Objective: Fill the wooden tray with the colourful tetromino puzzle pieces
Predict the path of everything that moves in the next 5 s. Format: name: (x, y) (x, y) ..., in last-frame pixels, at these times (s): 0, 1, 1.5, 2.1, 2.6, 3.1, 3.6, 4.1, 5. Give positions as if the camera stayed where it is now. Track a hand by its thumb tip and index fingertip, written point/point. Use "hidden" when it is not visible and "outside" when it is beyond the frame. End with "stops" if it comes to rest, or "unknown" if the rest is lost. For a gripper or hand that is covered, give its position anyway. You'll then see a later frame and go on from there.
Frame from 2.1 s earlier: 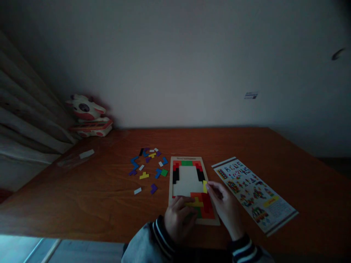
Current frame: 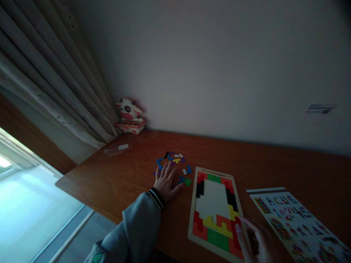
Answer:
left hand: (181, 184)/(176, 167) (181, 186)/(184, 172) (186, 186)/(191, 178) (173, 181)/(173, 169) (173, 180)/(173, 171) (175, 184)/(174, 171) (168, 199)/(168, 177) (165, 195)/(169, 190) (174, 204)/(177, 199)
right hand: (238, 229)/(240, 220) (238, 225)/(241, 221) (238, 227)/(241, 222) (239, 228)/(240, 221) (212, 244)/(209, 221) (223, 238)/(222, 222) (227, 236)/(226, 222) stops

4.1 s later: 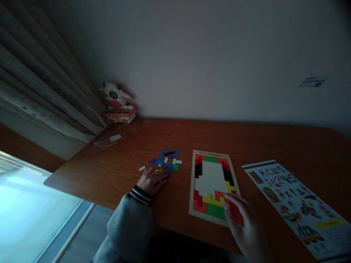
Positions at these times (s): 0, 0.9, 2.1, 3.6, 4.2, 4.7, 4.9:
purple L-shaped piece: (166, 176) hidden (209, 190) (211, 193) stops
left hand: (165, 180)/(168, 175) (174, 187)/(177, 182) (215, 203)/(214, 193) (156, 180)/(161, 172) (157, 178)/(160, 171) stops

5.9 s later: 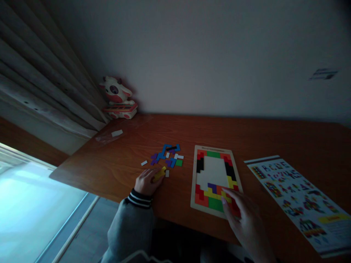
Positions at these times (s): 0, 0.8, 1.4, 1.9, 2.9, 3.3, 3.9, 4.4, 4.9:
yellow T-shaped piece: (157, 176) (160, 178) (162, 183) (168, 189) (202, 183) (204, 183) (209, 182) (207, 183) (204, 182)
yellow T-shaped piece: (163, 170) (166, 173) (167, 179) (170, 172) (171, 175) (189, 175) (199, 176) stops
left hand: (162, 175)/(161, 169) (164, 177)/(164, 171) (168, 182)/(168, 178) (167, 177)/(168, 175) (167, 178)/(172, 177) (184, 181)/(191, 173) (197, 190)/(202, 180) stops
right hand: (224, 202)/(224, 191) (217, 203)/(216, 191) (178, 191)/(174, 182) (178, 190)/(175, 182) (204, 189)/(201, 178) (208, 190)/(204, 178) (212, 190)/(208, 180) (211, 191)/(207, 181) (209, 191)/(202, 183)

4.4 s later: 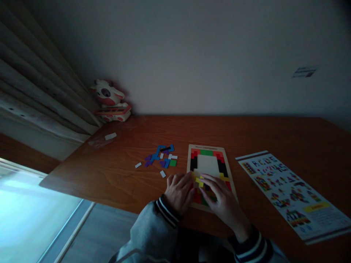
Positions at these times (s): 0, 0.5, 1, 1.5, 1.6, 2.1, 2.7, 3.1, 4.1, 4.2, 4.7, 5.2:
yellow T-shaped piece: (200, 181) (197, 181) (200, 181) (204, 177) (206, 177) (206, 177) (195, 179) (194, 180) (194, 178) (194, 178) (194, 179) (194, 181)
yellow T-shaped piece: (193, 175) (193, 176) (193, 175) (197, 176) (199, 176) (200, 177) (175, 173) (178, 174) stops
left hand: (194, 190)/(196, 179) (191, 189)/(195, 180) (192, 189)/(195, 179) (195, 184)/(197, 175) (196, 182)/(198, 175) (195, 181)/(201, 175) (174, 175)/(176, 173) (177, 179)/(180, 175) (179, 184)/(183, 181) (179, 185)/(183, 181) (178, 182)/(183, 179) (177, 181)/(181, 178)
right hand: (203, 190)/(200, 179) (202, 189)/(195, 182) (203, 189)/(199, 179) (208, 185)/(206, 176) (209, 185)/(208, 176) (210, 185)/(209, 175) (199, 188)/(193, 183) (196, 191)/(190, 181) (191, 182)/(191, 171) (191, 181)/(191, 169) (194, 181)/(192, 169) (202, 194)/(199, 185)

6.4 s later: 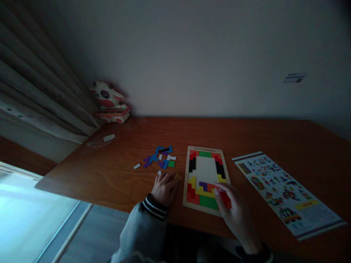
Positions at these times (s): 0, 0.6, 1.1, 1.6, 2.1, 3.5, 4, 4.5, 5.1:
purple L-shaped piece: (161, 164) (161, 164) (161, 166) (166, 178) hidden hidden (190, 173) (192, 174) (192, 175)
left hand: (176, 183)/(181, 178) (171, 179)/(176, 173) (161, 175)/(163, 169) (167, 179)/(170, 174) (173, 185)/(174, 177) (175, 182)/(177, 182) (187, 170)/(190, 170) (191, 172)/(193, 172) (192, 187)/(194, 182)

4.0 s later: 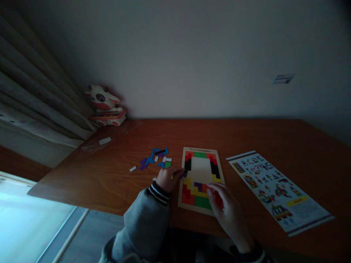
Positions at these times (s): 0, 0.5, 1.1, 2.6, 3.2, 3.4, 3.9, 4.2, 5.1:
blue puzzle piece: (162, 165) (162, 165) (162, 165) (162, 167) (196, 184) stops
left hand: (182, 172)/(185, 171) (186, 173)/(188, 173) (187, 188)/(190, 183) (161, 169)/(165, 167) (188, 189)/(192, 188) (188, 189)/(192, 188) (190, 191)/(194, 190) (190, 191)/(194, 190) (173, 184)/(173, 177)
right hand: (211, 194)/(208, 187) (211, 194)/(208, 187) (210, 194)/(208, 187) (210, 194)/(208, 187) (202, 189)/(201, 181) (197, 181)/(195, 178) (194, 178)/(193, 177) (195, 181)/(192, 178) (224, 191)/(223, 184)

